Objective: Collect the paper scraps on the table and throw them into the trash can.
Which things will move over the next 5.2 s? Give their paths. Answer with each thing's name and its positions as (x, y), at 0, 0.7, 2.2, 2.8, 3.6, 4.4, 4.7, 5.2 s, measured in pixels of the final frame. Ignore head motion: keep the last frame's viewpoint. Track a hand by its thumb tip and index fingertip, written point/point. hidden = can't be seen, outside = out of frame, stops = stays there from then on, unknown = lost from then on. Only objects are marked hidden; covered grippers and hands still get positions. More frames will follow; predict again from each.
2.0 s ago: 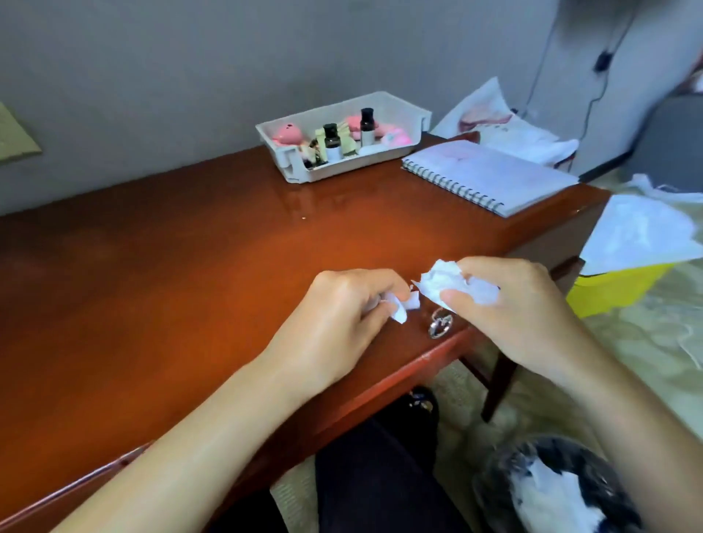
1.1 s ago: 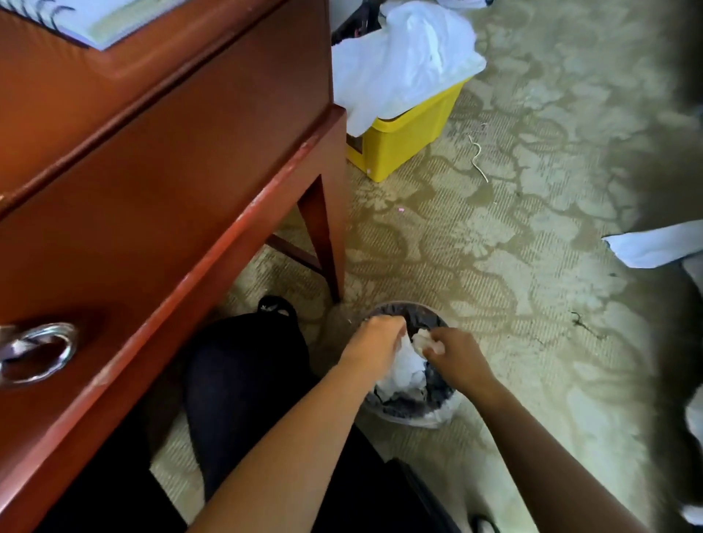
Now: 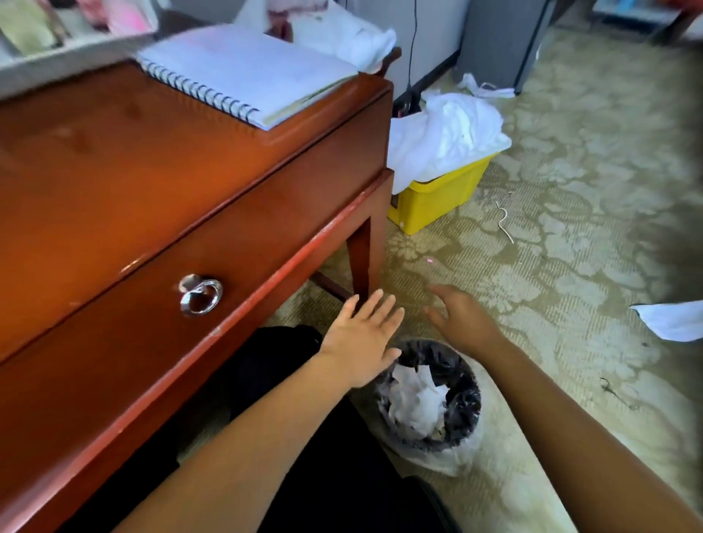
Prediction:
left hand: (400, 342)/(403, 299) outside unknown
right hand: (424, 306)/(424, 283) outside unknown

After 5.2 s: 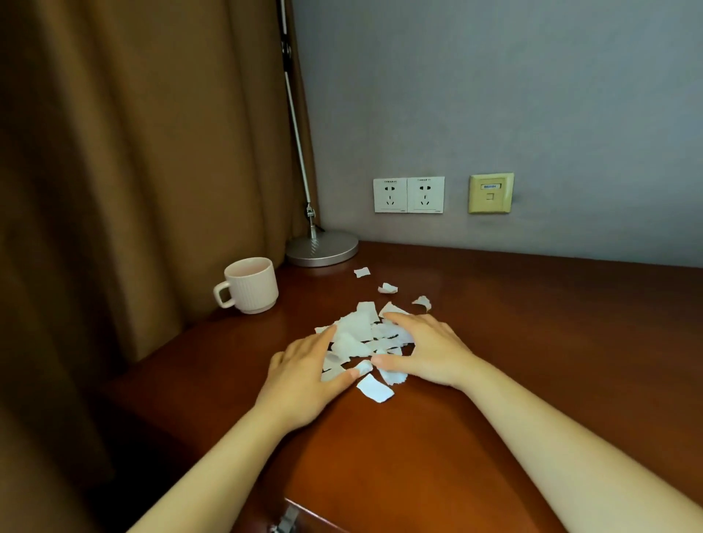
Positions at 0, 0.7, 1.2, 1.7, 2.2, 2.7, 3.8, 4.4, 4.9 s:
white paper scraps: (347, 339) (351, 333) (353, 324) (456, 301) outside hidden hidden hidden hidden
white paper scraps: (390, 339) (392, 338) (419, 315) (552, 305) outside hidden hidden hidden hidden
left hand: (360, 364)/(336, 317) (348, 337)/(355, 326) (343, 322)/(352, 314) (453, 293)/(464, 293) outside unknown
right hand: (372, 353)/(381, 308) (382, 339)/(375, 331) (419, 303)/(410, 299) (545, 293)/(531, 301) outside unknown

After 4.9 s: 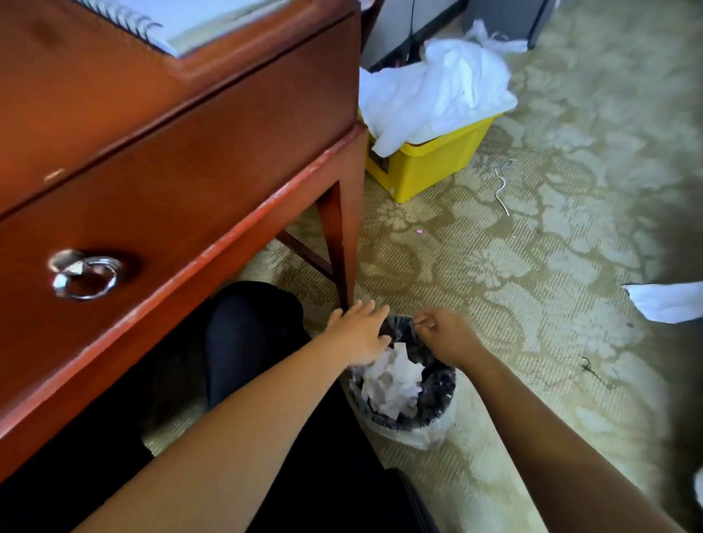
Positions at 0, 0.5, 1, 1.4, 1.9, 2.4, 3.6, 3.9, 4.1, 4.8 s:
left hand: (389, 332)/(385, 299) (185, 216)/(216, 103) unknown
right hand: (423, 325)/(415, 335) (271, 112)/(263, 112) unknown

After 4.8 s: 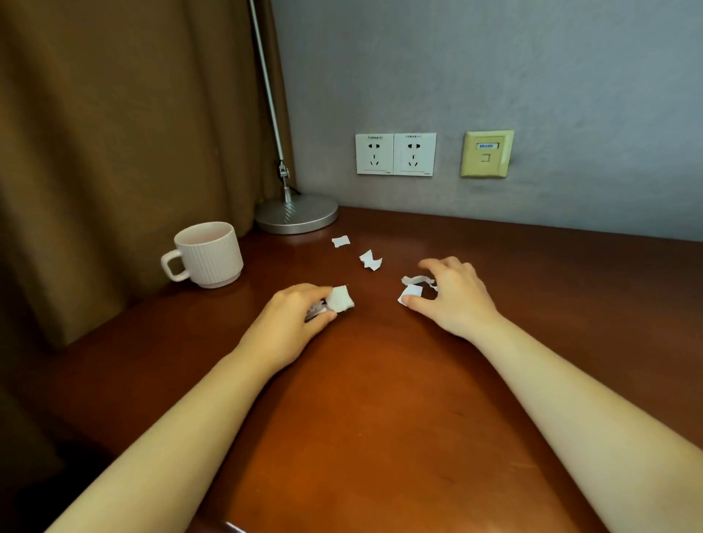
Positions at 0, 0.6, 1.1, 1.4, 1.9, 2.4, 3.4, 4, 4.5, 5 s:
small white paper scraps: (330, 303) (317, 306) (306, 308) (309, 312) (303, 301) (334, 238) (352, 258) (581, 296) hidden hidden
small white paper scraps: (414, 290) (408, 293) (343, 302) (338, 300) (354, 275) (369, 257) (400, 270) outside hidden hidden
left hand: (335, 307)/(336, 280) (317, 306)/(318, 291) (302, 310)/(310, 289) (314, 297)/(306, 286) (310, 300)/(301, 305) (327, 235)/(328, 245) (358, 264)/(356, 263) (581, 317)/(579, 329) unknown
right hand: (402, 293)/(418, 258) (404, 290)/(397, 294) (346, 299)/(335, 281) (337, 307)/(333, 277) (364, 265)/(359, 267) (368, 257)/(363, 231) (396, 261)/(392, 267) outside unknown

